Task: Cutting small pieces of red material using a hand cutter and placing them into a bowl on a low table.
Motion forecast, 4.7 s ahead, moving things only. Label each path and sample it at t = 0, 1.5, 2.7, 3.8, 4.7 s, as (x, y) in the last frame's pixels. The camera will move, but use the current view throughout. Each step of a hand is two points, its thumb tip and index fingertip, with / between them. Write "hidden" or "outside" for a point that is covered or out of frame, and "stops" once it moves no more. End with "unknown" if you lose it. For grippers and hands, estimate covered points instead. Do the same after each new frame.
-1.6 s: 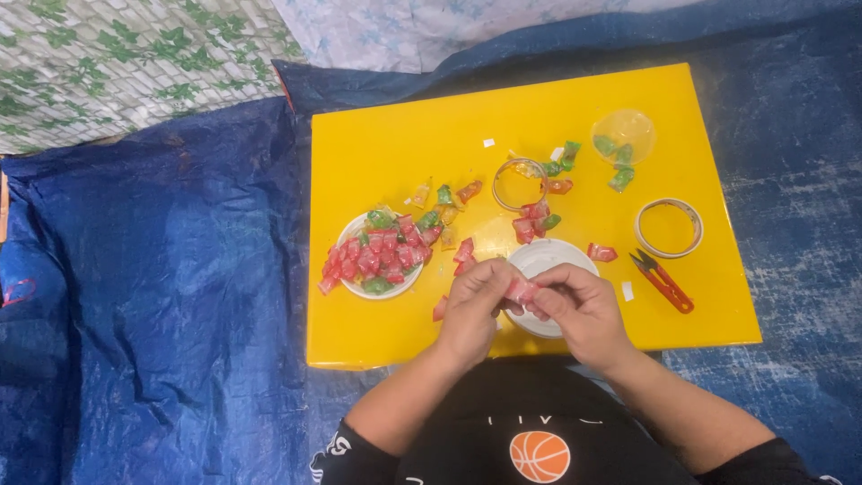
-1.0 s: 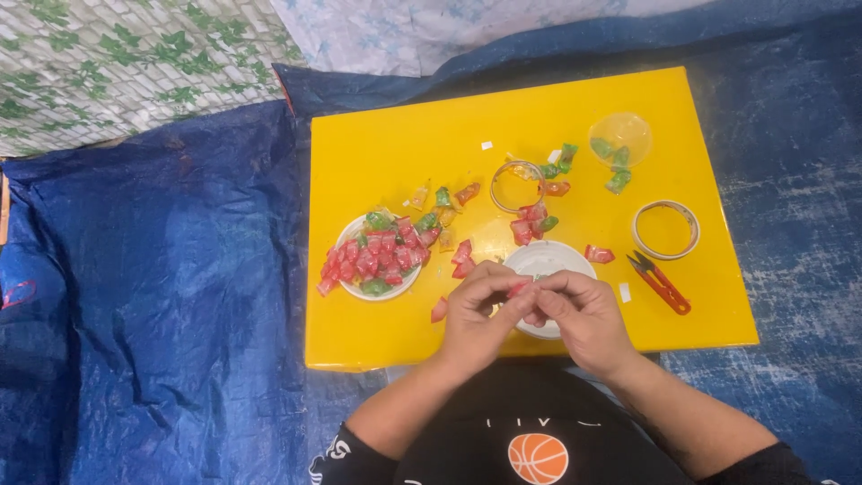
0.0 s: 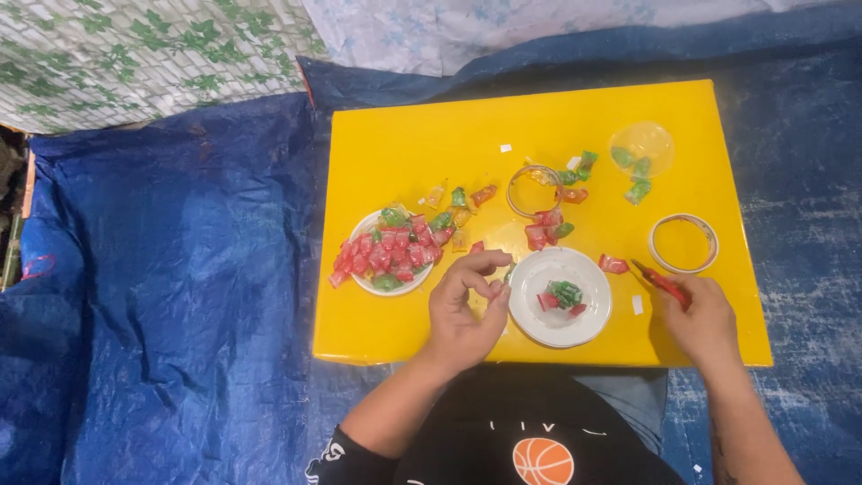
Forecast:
red thread snips: (664, 284) (556, 304) (581, 338) (555, 340) (533, 325)
red wrapped candy: hidden (513, 288) (505, 277) (506, 261) (508, 284)
left hand: (506, 298)/(486, 300) (515, 298)/(520, 281) (512, 286)/(516, 289) (510, 288)/(512, 280) (494, 272)/(502, 266)
right hand: (667, 297)/(668, 283) (574, 318)/(536, 281) (569, 313)/(529, 287) (551, 311)/(521, 278) (540, 337)/(526, 299)

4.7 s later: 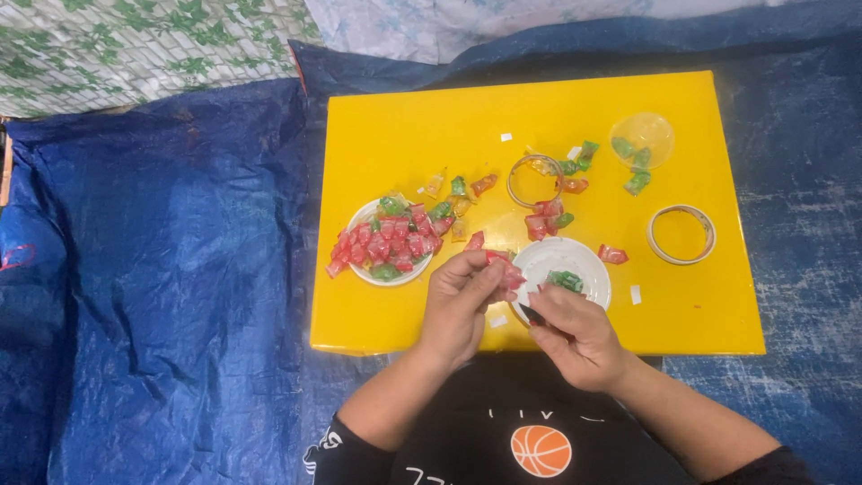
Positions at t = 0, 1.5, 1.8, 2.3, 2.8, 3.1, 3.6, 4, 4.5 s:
red thread snips: (536, 318) (686, 293) (670, 288) (628, 254) (657, 274) (607, 293) (599, 287) (602, 294) (608, 293)
red wrapped candy: (509, 276) (476, 242) (468, 269) stops
red wrapped candy: (613, 255) (613, 255) (613, 255) (621, 251) (640, 239) (575, 278) (560, 282) (559, 287) (565, 302)
left hand: (494, 264)/(502, 258) (475, 245)/(471, 238) (463, 267)/(467, 267) (465, 264)/(467, 258) (513, 272)/(515, 264) (558, 283)/(559, 260) (539, 272)/(543, 268) (535, 278)/(540, 279) (539, 290)/(544, 299)
right hand: (541, 330)/(527, 292) (664, 277)/(664, 277) (652, 274)/(650, 270) (609, 253)/(619, 242) (641, 237)/(639, 247) (583, 272)/(573, 287) (560, 293)/(553, 281) (563, 289)/(562, 271) (590, 273)/(584, 293)

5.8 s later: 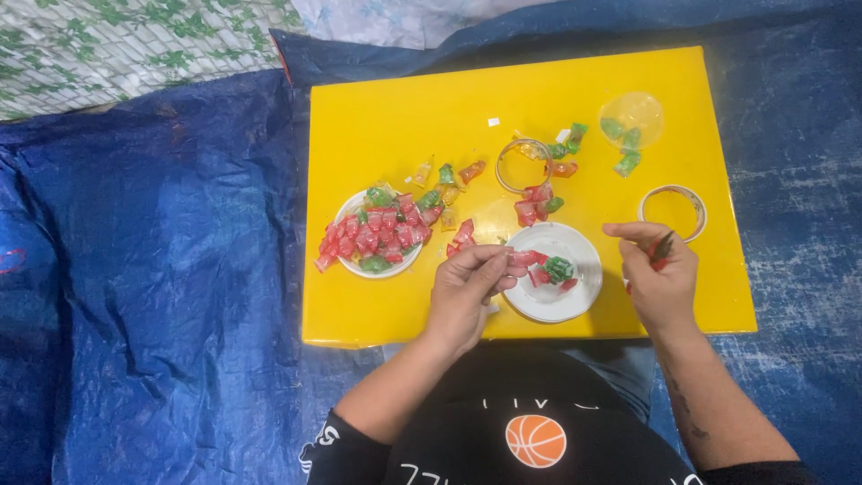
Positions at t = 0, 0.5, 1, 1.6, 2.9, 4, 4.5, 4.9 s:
red thread snips: (659, 255) (554, 286) (606, 248) (642, 268) (586, 274) (584, 280) (573, 285) (575, 313)
red wrapped candy: (525, 260) (519, 271) (517, 265) (511, 258) (524, 289) (525, 281) (510, 262) (515, 279)
left hand: (500, 261)/(511, 253) (507, 266)/(514, 263) (502, 267)/(500, 257) (511, 265)/(512, 255) (509, 297)/(516, 278) (512, 286)/(520, 268) (490, 263)/(497, 251) (507, 292)/(509, 268)
right hand: (622, 242)/(621, 231) (543, 296)/(537, 262) (621, 221)/(608, 188) (680, 221)/(620, 221) (546, 286)/(533, 283) (542, 273)/(528, 279) (531, 284)/(524, 267) (534, 284)/(530, 276)

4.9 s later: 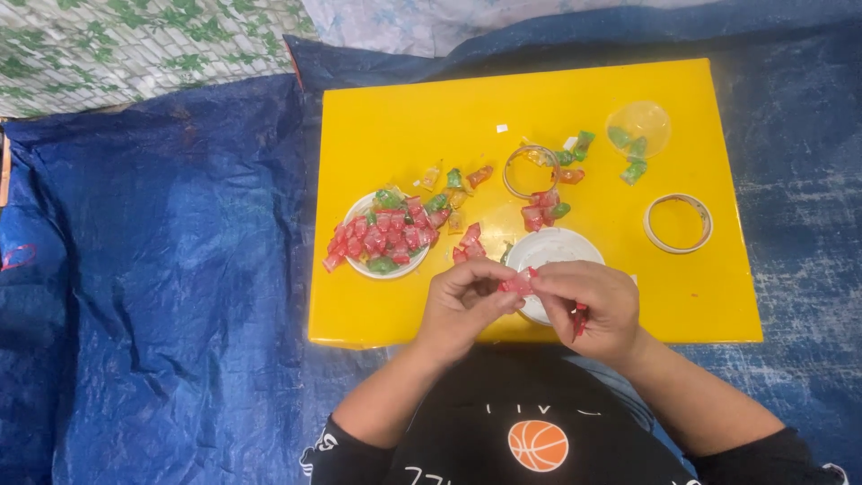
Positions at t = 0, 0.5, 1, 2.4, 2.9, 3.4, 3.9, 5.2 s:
red thread snips: (579, 318) (597, 285) (709, 266) (647, 244) (557, 197) (565, 200) (565, 198) (580, 209)
red wrapped candy: (520, 283) (522, 277) (467, 261) hidden hidden hidden hidden hidden
red wrapped candy: (532, 218) (532, 218) (532, 218) (539, 212) (536, 197) (539, 216) (528, 227) (465, 231)
left hand: (512, 296)/(514, 272) (518, 295)/(512, 269) (462, 271)/(471, 257) (527, 206)/(524, 198) (529, 198)/(523, 193) (531, 216)/(534, 215) (517, 216)/(523, 216) (486, 238)/(474, 211)
right hand: (538, 288)/(534, 280) (556, 279)/(549, 263) (697, 247)/(679, 238) (616, 233)/(620, 223) (528, 221)/(531, 172) (543, 227)/(536, 204) (544, 229)/(534, 206) (568, 232)/(569, 182)

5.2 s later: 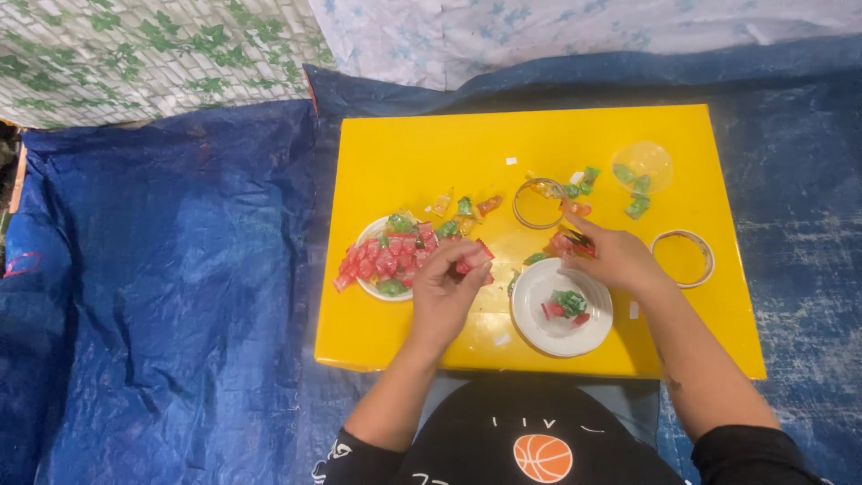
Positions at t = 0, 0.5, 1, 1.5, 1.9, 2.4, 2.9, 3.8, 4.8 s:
red thread snips: (579, 244) (591, 283) (559, 285) (582, 278) (578, 279) (568, 281) (592, 232) (522, 256) (526, 252)
red wrapped candy: (474, 260) (489, 276) (496, 280) (517, 270) (527, 279) (534, 280) (521, 246) (505, 227) (507, 234)
left hand: (492, 268)/(482, 242) (507, 288)/(492, 261) (515, 295)/(498, 269) (505, 285)/(504, 264) (509, 289)/(517, 276) (507, 298)/(516, 288) (498, 264)/(503, 259) (495, 257)/(499, 249) (499, 267)/(501, 257)
right hand: (567, 265)/(569, 218) (556, 276)/(553, 268) (518, 285)/(516, 276) (537, 273)/(533, 272) (536, 275)/(529, 273) (542, 279)/(532, 274) (559, 231)/(545, 211) (529, 276)/(513, 229) (533, 279)/(500, 242)

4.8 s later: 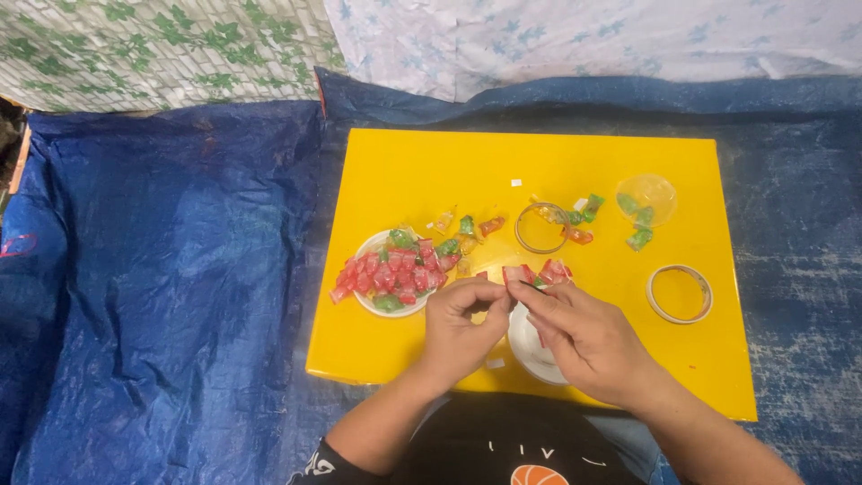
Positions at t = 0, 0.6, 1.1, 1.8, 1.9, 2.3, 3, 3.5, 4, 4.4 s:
red thread snips: (536, 298) (539, 307) (534, 309) (536, 313) (537, 313) (566, 324) (577, 307) (573, 313) (578, 309) (581, 309)
red wrapped candy: (517, 275) (519, 277) (521, 276) (518, 284) (517, 286) (524, 290) (535, 296) (529, 304) (534, 303) (541, 302)
left hand: (506, 308)/(509, 299) (507, 307)/(509, 300) (507, 307)/(509, 297) (508, 311)/(509, 303) (509, 311)/(509, 304) (509, 314)/(510, 308) (508, 308)/(506, 287) (514, 294)/(513, 300) (504, 289)/(519, 301) (513, 302)/(519, 295)
right hand: (541, 327)/(510, 286) (546, 329)/(513, 287) (544, 335)/(518, 287) (544, 331)/(514, 298) (551, 326)/(515, 296) (567, 311)/(535, 275) (551, 323)/(557, 260) (547, 328)/(556, 266) (547, 319)/(565, 254) (544, 320)/(561, 257)

